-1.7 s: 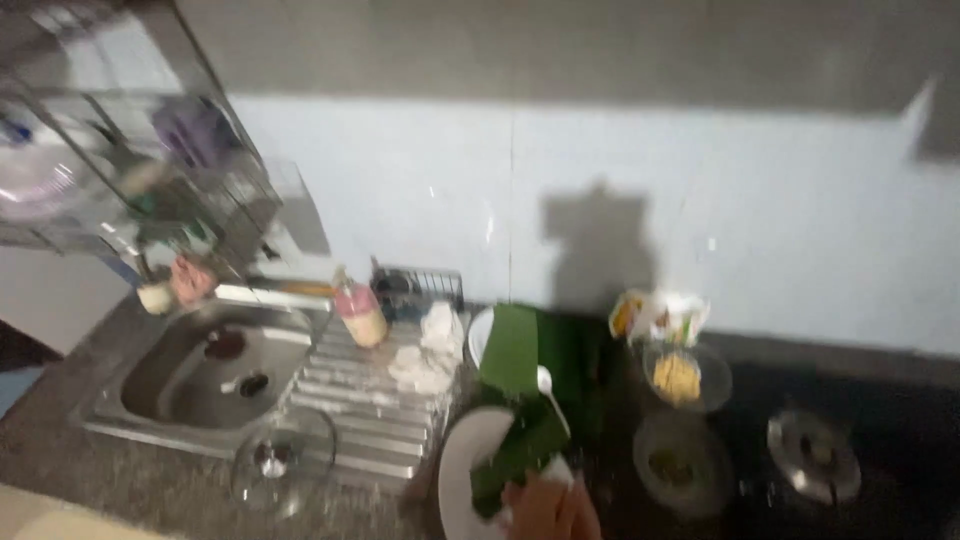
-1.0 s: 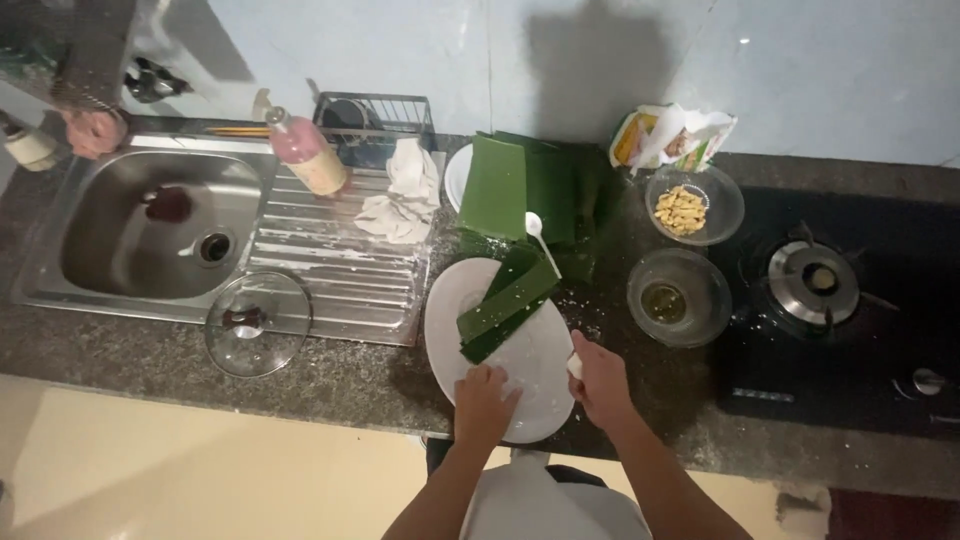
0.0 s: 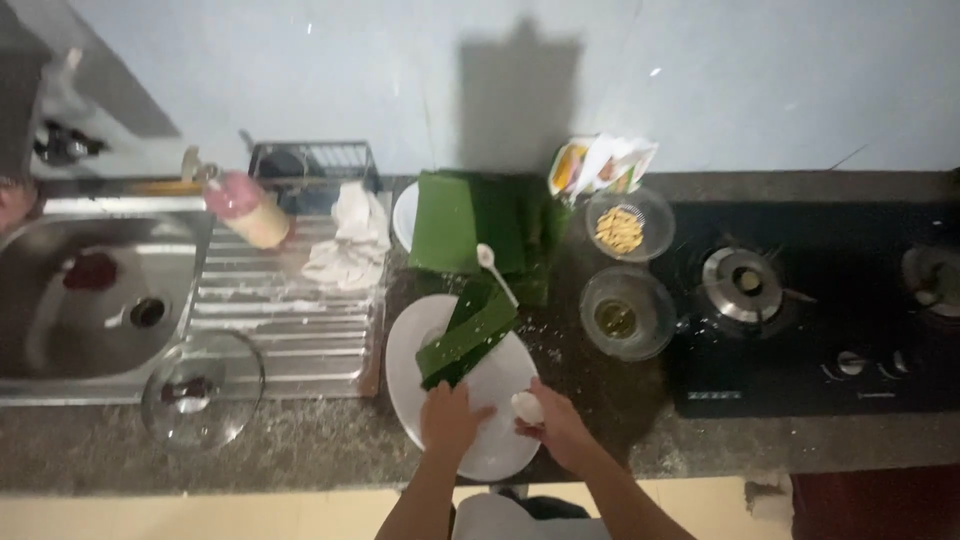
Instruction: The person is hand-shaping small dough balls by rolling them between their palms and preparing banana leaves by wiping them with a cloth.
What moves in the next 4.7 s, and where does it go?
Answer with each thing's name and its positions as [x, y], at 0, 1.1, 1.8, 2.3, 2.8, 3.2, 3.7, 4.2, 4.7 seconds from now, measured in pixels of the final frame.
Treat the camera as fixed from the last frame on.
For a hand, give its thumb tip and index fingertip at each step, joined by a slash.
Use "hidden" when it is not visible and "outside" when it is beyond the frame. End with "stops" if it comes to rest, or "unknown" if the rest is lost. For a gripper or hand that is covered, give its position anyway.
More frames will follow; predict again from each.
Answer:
white dough ball: [526, 407] hidden [537, 433] [527, 412] [541, 415] [545, 429] [548, 430] [543, 427] [561, 419]
dark green banana leaf strip: [466, 354] [466, 354] [466, 354] [466, 354] [466, 354] [466, 354] [481, 345] [502, 349] [493, 357]
right hand: [534, 378]/[520, 394] [507, 403]/[474, 414] [554, 416]/[539, 424] [523, 409]/[521, 409] [555, 401]/[539, 403] [561, 420]/[546, 422] [565, 417]/[550, 422] [557, 412]/[542, 419] [573, 407]/[561, 408]

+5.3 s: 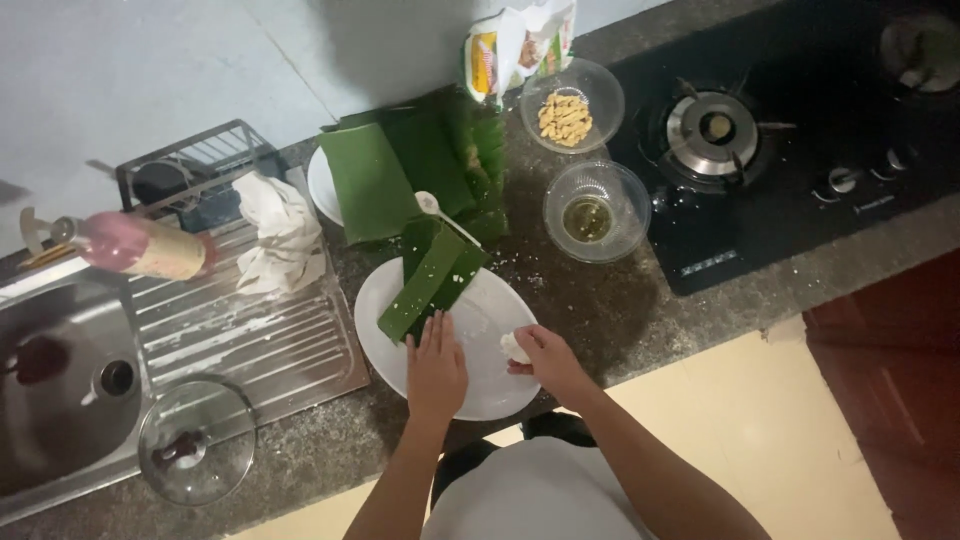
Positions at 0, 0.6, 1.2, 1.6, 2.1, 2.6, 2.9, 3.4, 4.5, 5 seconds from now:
white dough ball: [514, 348] [541, 346] [549, 333] [547, 330] [545, 330] [551, 330] [542, 345] [520, 363] [496, 359] [448, 343]
left hand: [460, 347]/[452, 317] [522, 362]/[494, 337] [517, 354]/[491, 322] [511, 365]/[504, 344] [512, 355]/[507, 347] [507, 357]/[508, 352] [518, 350]/[518, 346] [520, 363]/[497, 336] [506, 357]/[488, 326] [452, 337]/[468, 345]
right hand: [520, 329]/[513, 338] [543, 326]/[537, 339] [555, 317]/[546, 327] [552, 313]/[544, 323] [554, 310]/[545, 322] [556, 312]/[549, 321] [557, 318]/[540, 331] [524, 340]/[504, 348] [505, 341]/[487, 355] [513, 330]/[499, 335]

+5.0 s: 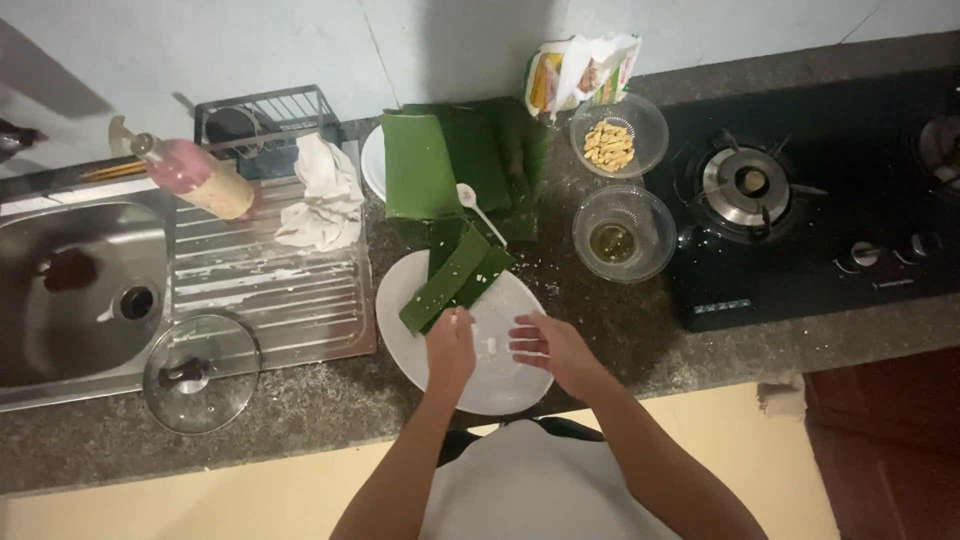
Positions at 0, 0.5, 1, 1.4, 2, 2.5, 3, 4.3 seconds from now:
white dough ball: [462, 320] [514, 347] [534, 352] [528, 348] [509, 345] [485, 344] hidden [527, 354]
left hand: [467, 313]/[479, 326] [499, 345]/[498, 311] [491, 349]/[484, 335] [498, 339]/[491, 334] [517, 346]/[514, 341] [482, 319]/[484, 332] [443, 299]/[455, 332] [514, 334]/[527, 310]
right hand: [525, 318]/[511, 323] [525, 306]/[510, 326] [539, 312]/[527, 347] [546, 316]/[520, 329] [511, 304]/[502, 340] [489, 299]/[488, 339] [433, 350]/[426, 311] [539, 299]/[503, 275]

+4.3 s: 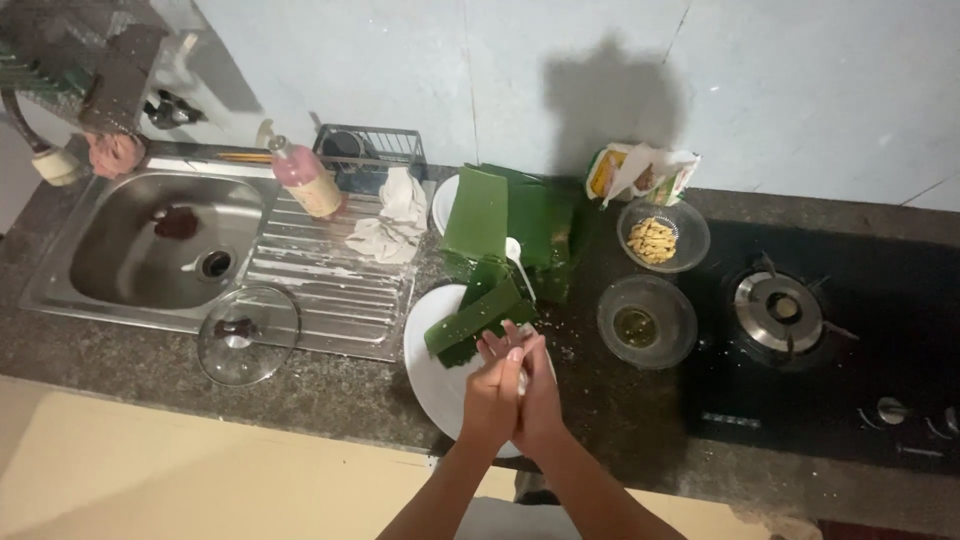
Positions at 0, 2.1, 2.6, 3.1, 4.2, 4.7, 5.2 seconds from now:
left hand: [515, 355]/[532, 341] [452, 314]/[487, 296] [442, 289]/[486, 272] [421, 303]/[467, 269] [380, 282]/[435, 246] [382, 299]/[436, 269] [419, 294]/[418, 245]
right hand: [544, 333]/[521, 308] [437, 355]/[435, 320] [438, 307]/[419, 279] [410, 316]/[418, 292] [369, 352]/[353, 356] [371, 353]/[340, 296] [467, 340]/[496, 280]

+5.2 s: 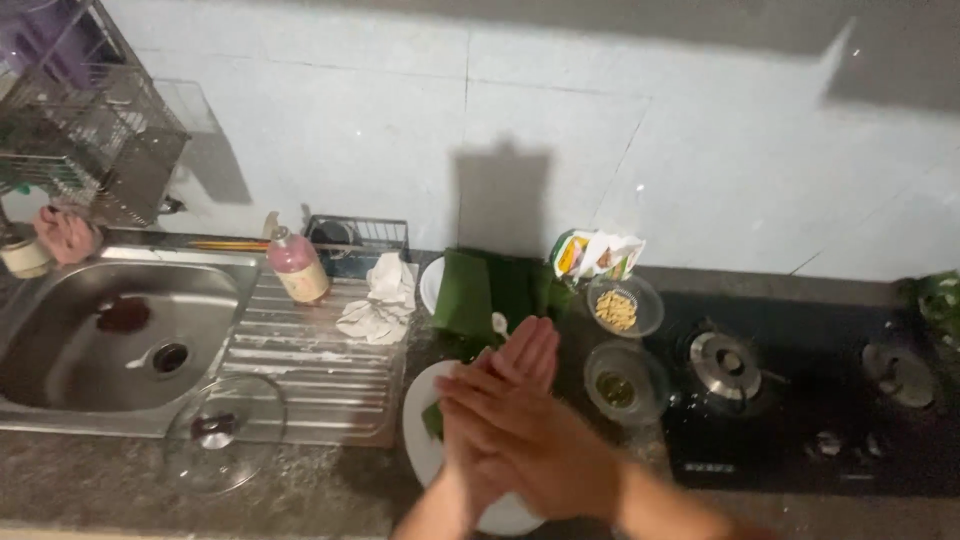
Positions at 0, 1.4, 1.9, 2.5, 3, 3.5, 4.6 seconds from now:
left hand: [516, 361]/[530, 318] [492, 407]/[516, 408] [499, 415]/[508, 418] [499, 405]/[476, 413] [542, 415]/[489, 407] [549, 432]/[550, 421] [528, 384]/[534, 385]
right hand: [552, 399]/[573, 346] [501, 406]/[513, 428] [505, 415]/[505, 384] [521, 415]/[524, 388] [539, 403]/[495, 406] [544, 411]/[516, 419] [534, 409]/[515, 422]

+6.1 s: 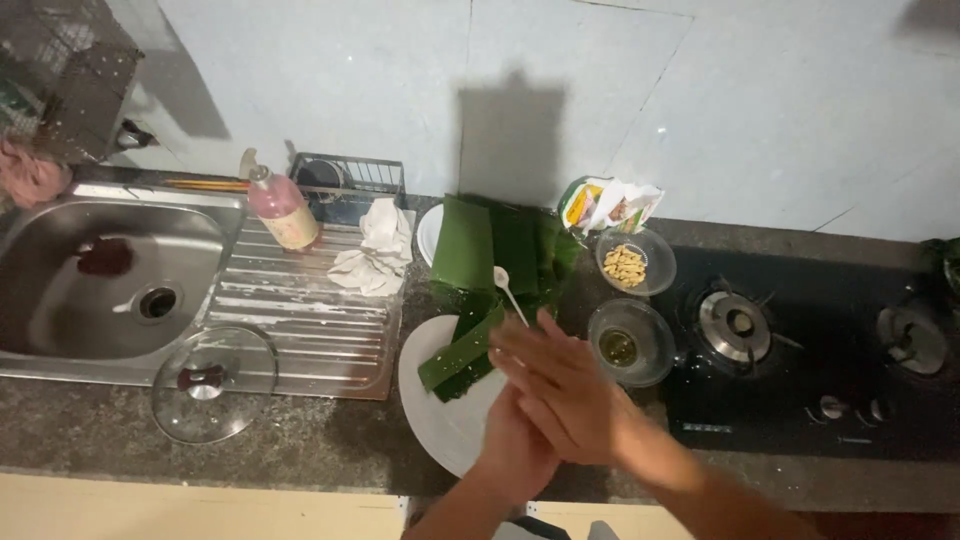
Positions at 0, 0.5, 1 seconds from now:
left hand: [503, 391]/[466, 370] [541, 365]/[521, 342] [518, 346]/[562, 326]
right hand: [518, 387]/[491, 346] [509, 387]/[499, 372] [561, 376]/[575, 338]

